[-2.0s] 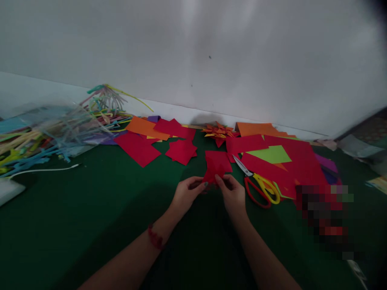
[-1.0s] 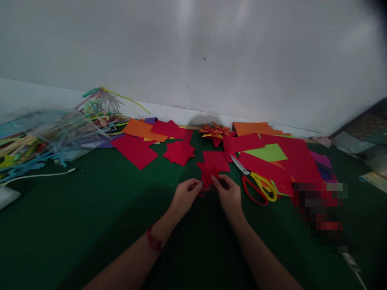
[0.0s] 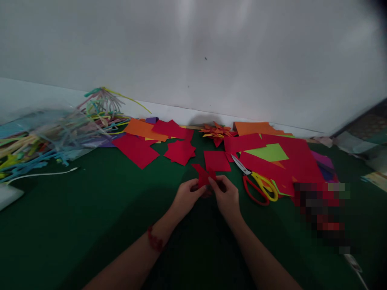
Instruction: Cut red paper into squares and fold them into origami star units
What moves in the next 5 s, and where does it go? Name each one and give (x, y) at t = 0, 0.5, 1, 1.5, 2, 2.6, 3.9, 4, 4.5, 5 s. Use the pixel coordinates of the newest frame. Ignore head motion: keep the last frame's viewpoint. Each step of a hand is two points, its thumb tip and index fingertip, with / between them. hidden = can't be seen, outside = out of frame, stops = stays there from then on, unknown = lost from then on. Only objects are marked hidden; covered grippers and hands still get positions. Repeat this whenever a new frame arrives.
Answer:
folded red origami piece: (204, 176) (203, 177) (215, 172) (210, 173) (209, 174) (209, 174) (207, 174) (207, 174) (203, 178) (203, 179)
right hand: (212, 179)/(211, 182) (211, 180)/(209, 182) (217, 175)/(220, 178) (214, 177)/(216, 180) (213, 178)/(217, 181) (213, 179)/(215, 181) (210, 180)/(213, 183) (211, 180)/(213, 183) (210, 180)/(211, 187) (211, 181)/(216, 193)

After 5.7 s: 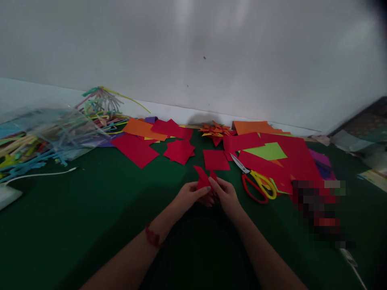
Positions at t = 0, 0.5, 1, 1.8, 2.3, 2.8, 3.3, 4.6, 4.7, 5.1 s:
left hand: (210, 187)/(211, 192) (206, 182)/(209, 189) (210, 188)/(210, 189) (212, 190)/(211, 194) (196, 171)/(208, 184) (202, 176)/(200, 177) (203, 179)/(203, 179) (209, 188)/(208, 182) (209, 189)/(209, 183) (208, 184)/(209, 182)
right hand: (211, 180)/(212, 192) (207, 183)/(206, 189) (211, 178)/(210, 188) (212, 177)/(214, 190) (215, 183)/(211, 180) (217, 183)/(211, 179) (214, 186)/(206, 185) (217, 188)/(212, 189) (215, 188)/(213, 189) (213, 182)/(213, 183)

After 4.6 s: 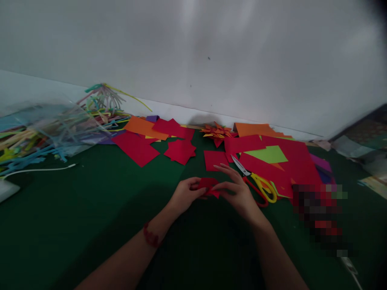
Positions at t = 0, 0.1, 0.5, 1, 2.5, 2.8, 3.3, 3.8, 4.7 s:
right hand: (218, 190)/(213, 190) (216, 189)/(214, 190) (214, 183)/(213, 184) (214, 183)/(214, 184) (212, 183)/(213, 184) (211, 181)/(216, 173) (216, 177)/(215, 179) stops

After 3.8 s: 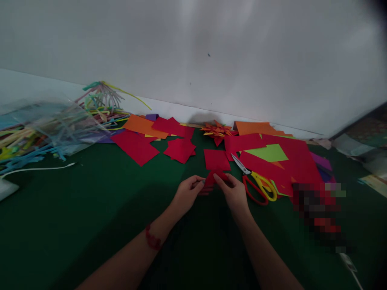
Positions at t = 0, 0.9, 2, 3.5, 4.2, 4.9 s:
left hand: (206, 181)/(208, 182) (212, 189)/(210, 183) (211, 186)/(209, 188) (206, 179)/(219, 192) (210, 183)/(210, 190) (212, 189)/(212, 191)

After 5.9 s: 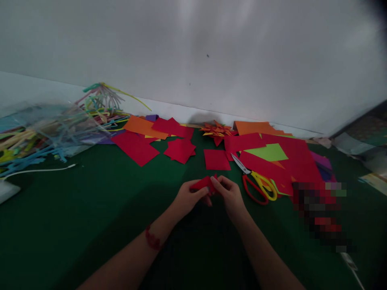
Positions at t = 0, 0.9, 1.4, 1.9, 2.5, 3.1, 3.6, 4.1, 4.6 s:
folded red origami piece: (205, 184) (206, 188) (206, 188) (211, 185) (210, 188) (224, 176) stops
stack of red paper squares: (180, 150) (180, 150) (180, 150) (180, 150) (180, 150) (180, 150) (178, 140) (175, 125) (222, 147)
left hand: (210, 187)/(211, 191) (212, 186)/(210, 201) (205, 178)/(208, 195) (208, 188)/(207, 191) (208, 186)/(206, 184) (191, 169)/(188, 161) (187, 160)/(182, 152) (183, 152)/(179, 141) (189, 149)/(188, 145)
right hand: (213, 179)/(215, 189) (212, 181)/(213, 188) (211, 182)/(211, 188) (211, 180)/(211, 183) (212, 185)/(212, 190) (227, 171)/(228, 176) stops

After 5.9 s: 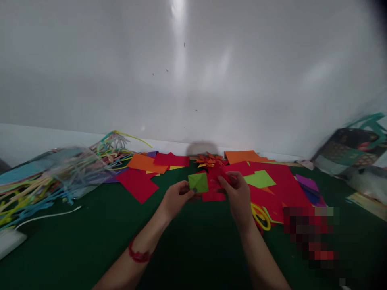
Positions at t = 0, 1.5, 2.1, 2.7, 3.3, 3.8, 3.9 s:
folded red origami piece: (218, 178) (212, 186) (210, 187) (201, 195) (206, 195) stops
folded green origami piece: (198, 183) (198, 182) (197, 183) (186, 186) (190, 188) stops
left hand: (198, 191)/(197, 189) (197, 191)/(199, 183) (196, 191)/(197, 185) (190, 183)/(194, 183) (194, 189)/(196, 191) stops
right hand: (222, 178)/(227, 176) (213, 187)/(214, 185) (212, 186)/(212, 179) (206, 198)/(196, 191) (203, 198)/(203, 198) (206, 191)/(202, 189) (206, 190)/(203, 190)

